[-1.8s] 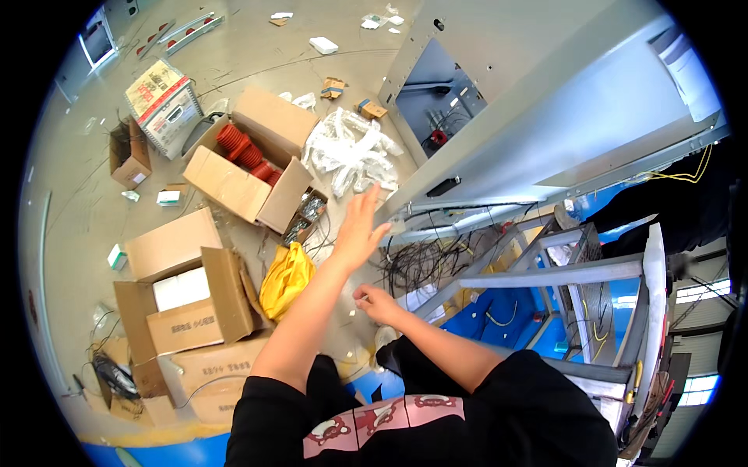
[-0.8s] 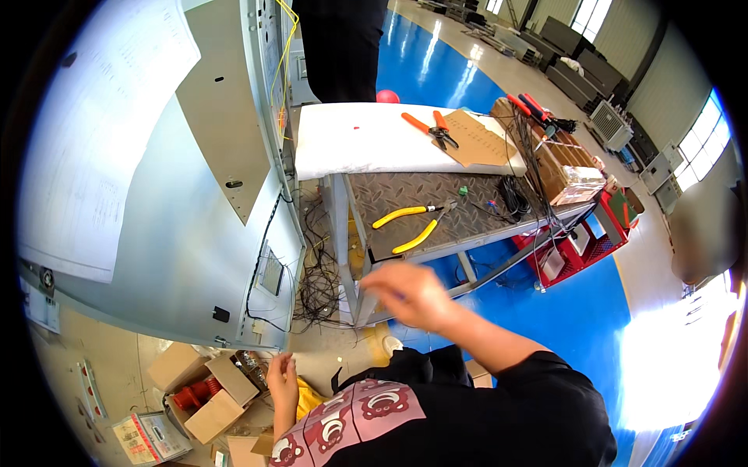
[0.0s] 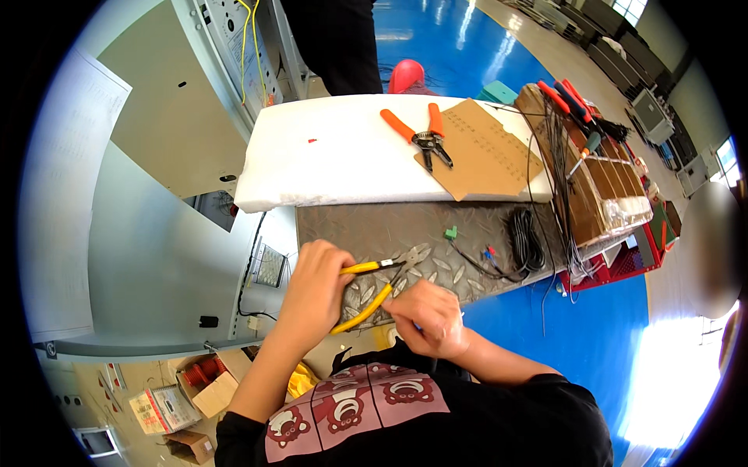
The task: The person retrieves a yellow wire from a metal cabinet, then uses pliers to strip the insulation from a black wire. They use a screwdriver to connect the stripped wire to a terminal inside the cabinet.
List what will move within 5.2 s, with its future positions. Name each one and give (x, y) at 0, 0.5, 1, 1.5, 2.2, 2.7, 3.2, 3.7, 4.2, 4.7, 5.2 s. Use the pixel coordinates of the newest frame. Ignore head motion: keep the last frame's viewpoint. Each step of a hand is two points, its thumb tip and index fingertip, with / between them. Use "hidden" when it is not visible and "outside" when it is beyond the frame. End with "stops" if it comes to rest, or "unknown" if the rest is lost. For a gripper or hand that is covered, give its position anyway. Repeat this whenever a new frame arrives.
yellow-handled cutting pliers: (383, 278) (268, 351) (256, 338) (284, 255) (289, 211) (290, 210) (290, 210) (285, 209) (282, 300) (265, 275) (289, 290)
grey metal cabinet door: (158, 222) (158, 222) (158, 222) (158, 222) (173, 265) (169, 272) (171, 270) (170, 269) (172, 265) (174, 275) (173, 285)
left hand: (347, 276)/(346, 264) (263, 358)/(258, 351) (256, 358)/(250, 351) (242, 376)/(230, 368) (199, 376)/(195, 372) (200, 383)/(195, 380) (200, 379)/(194, 379) (199, 381)/(193, 379) (202, 371)/(197, 365) (199, 362)/(195, 358) (196, 354)/(191, 349)
right hand: (400, 313)/(389, 305) (271, 403)/(254, 339) (250, 344)/(248, 343) (279, 264)/(284, 257) (285, 218)/(297, 214) (283, 219)/(295, 212) (284, 218)/(296, 213) (282, 211)/(287, 214) (280, 308)/(286, 300) (265, 284)/(272, 276) (281, 292)/(288, 293)

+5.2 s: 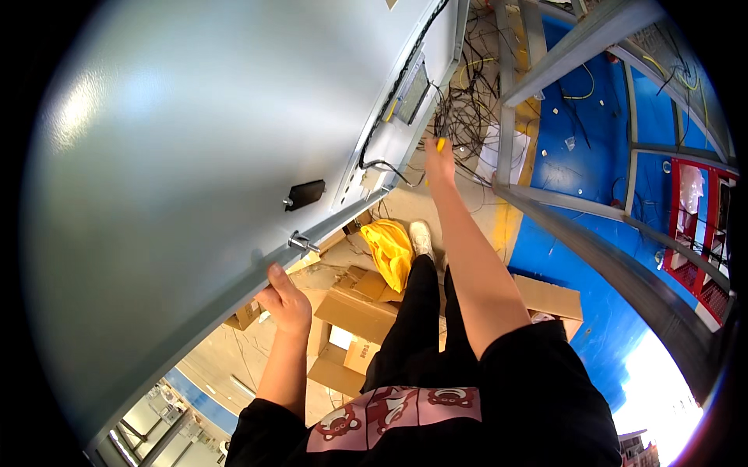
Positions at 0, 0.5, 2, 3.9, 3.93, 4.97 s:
yellow-handled cutting pliers: (442, 139) (374, 196) (392, 188) (634, 359) (650, 362) (683, 358)
grey metal cabinet door: (222, 123) (248, 135) (278, 141) outside stops
left hand: (270, 263)/(259, 248) (265, 270)/(247, 255) (256, 285)/(238, 263) (309, 226)/(287, 206) (327, 223)/(304, 202) (599, 257)/(594, 244)
right hand: (427, 138)/(433, 142) (367, 212)/(378, 195) (388, 203)/(399, 192) (622, 371)/(640, 345) (635, 376)/(652, 350) (685, 358)/(683, 347)

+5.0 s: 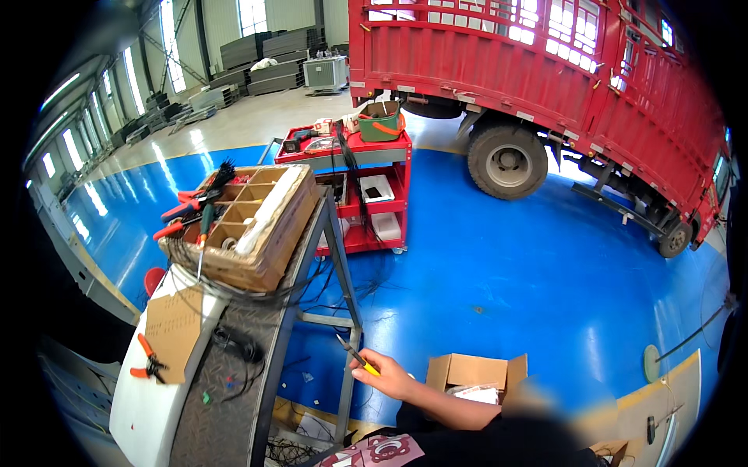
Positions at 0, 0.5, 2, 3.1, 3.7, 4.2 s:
yellow-handled cutting pliers: (361, 361) (404, 262) (413, 163) (410, 209) (415, 219) (423, 223)
red tool cart: (356, 181) (356, 181) (335, 187) (350, 196) (364, 188) (363, 186)
left hand: (344, 423)/(339, 422) (359, 373)/(356, 374) (362, 158)/(368, 176) (347, 196)/(358, 197) (343, 212)/(362, 211) (349, 208)/(371, 213)
right hand: (351, 375)/(352, 368) (396, 270)/(396, 269) (409, 151)/(406, 158) (404, 194)/(406, 203) (409, 204)/(414, 219) (416, 208)/(423, 222)

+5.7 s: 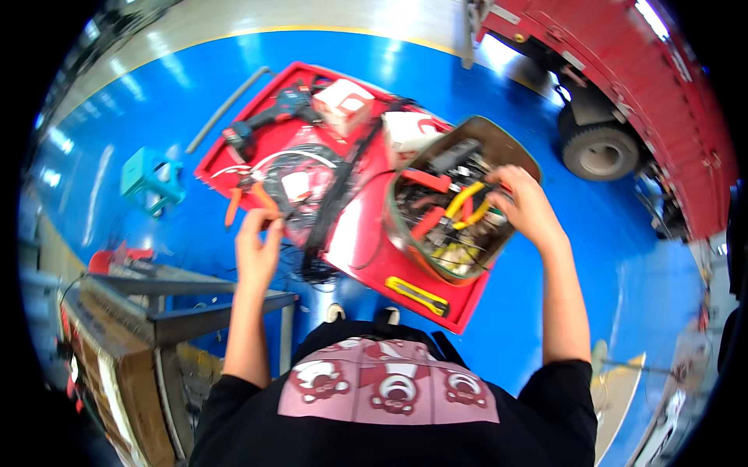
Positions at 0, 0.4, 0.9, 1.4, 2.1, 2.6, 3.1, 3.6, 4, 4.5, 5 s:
orange-handled wire stripper: (248, 194) (248, 194) (248, 194) (248, 194) (248, 194) (248, 194) (248, 194) (260, 210) (281, 204) (507, 231) (566, 241)
left hand: (280, 222)/(278, 218) (323, 224)/(323, 220) (318, 237)/(318, 234) (414, 332)/(417, 302) (422, 317)/(421, 295) (443, 304)/(434, 287) (455, 280)/(450, 266) (246, 233)/(240, 239) (276, 239)/(271, 237) (481, 277)/(479, 259) (449, 231)/(452, 218)
right hand: (495, 201)/(494, 182) (502, 176)/(496, 172) (489, 174)/(486, 167) (479, 176)/(477, 164) (486, 174)/(483, 161) (491, 156)/(484, 149) (493, 146)/(488, 138) (498, 143)/(491, 139) (502, 146)/(497, 144) (476, 274)/(474, 199) (549, 238)/(541, 234)

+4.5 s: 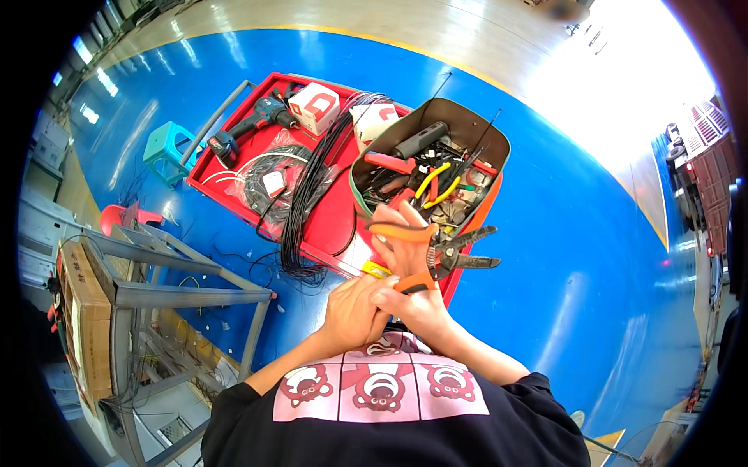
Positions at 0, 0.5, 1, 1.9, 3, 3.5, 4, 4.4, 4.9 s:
orange-handled wire stripper: (430, 253) (529, 285) (483, 277) (485, 276) (397, 306) (297, 332) (313, 313) (399, 304) (398, 296)
left hand: (399, 302)/(395, 280) (369, 241)/(373, 227) (405, 179)/(411, 163) (419, 192)/(426, 157) (365, 315)/(367, 305) (292, 344)/(292, 339) (277, 338)/(278, 332) (330, 211)/(336, 204) (452, 171)/(453, 162)
right hand: (373, 294)/(402, 210) (509, 278)/(501, 270) (468, 282)/(455, 273) (471, 282)/(453, 275) (381, 322)/(378, 321) (299, 348)/(307, 348) (313, 334)/(315, 329) (395, 316)/(389, 300) (393, 312)/(383, 294)

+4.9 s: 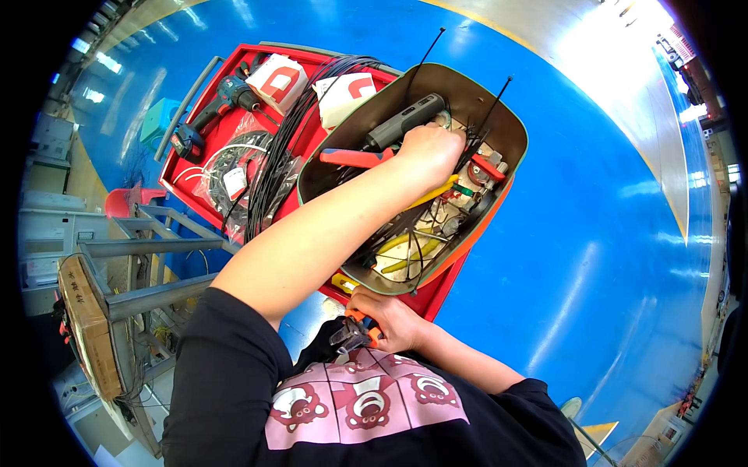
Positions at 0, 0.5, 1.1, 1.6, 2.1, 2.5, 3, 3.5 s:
orange-handled wire stripper: (356, 332) (365, 322) (247, 339) (224, 403) (217, 405) (208, 407) (218, 430) (217, 437)
green and orange screwdriver: (463, 152) (446, 104) (209, 360) (226, 419) (218, 428) (209, 429) (219, 447) (220, 453)
left hand: (444, 157)/(446, 145) (457, 124)/(443, 102) (231, 367)/(236, 361) (246, 405)/(245, 407) (242, 407)/(244, 409) (234, 415)/(235, 415) (234, 447)/(235, 446) (246, 463)/(245, 463)
right hand: (360, 333)/(350, 314) (363, 327)/(359, 309) (254, 361)/(243, 345) (241, 411)/(236, 406) (224, 405)/(221, 408) (216, 407)/(214, 410) (223, 431)/(220, 433) (225, 438)/(223, 440)

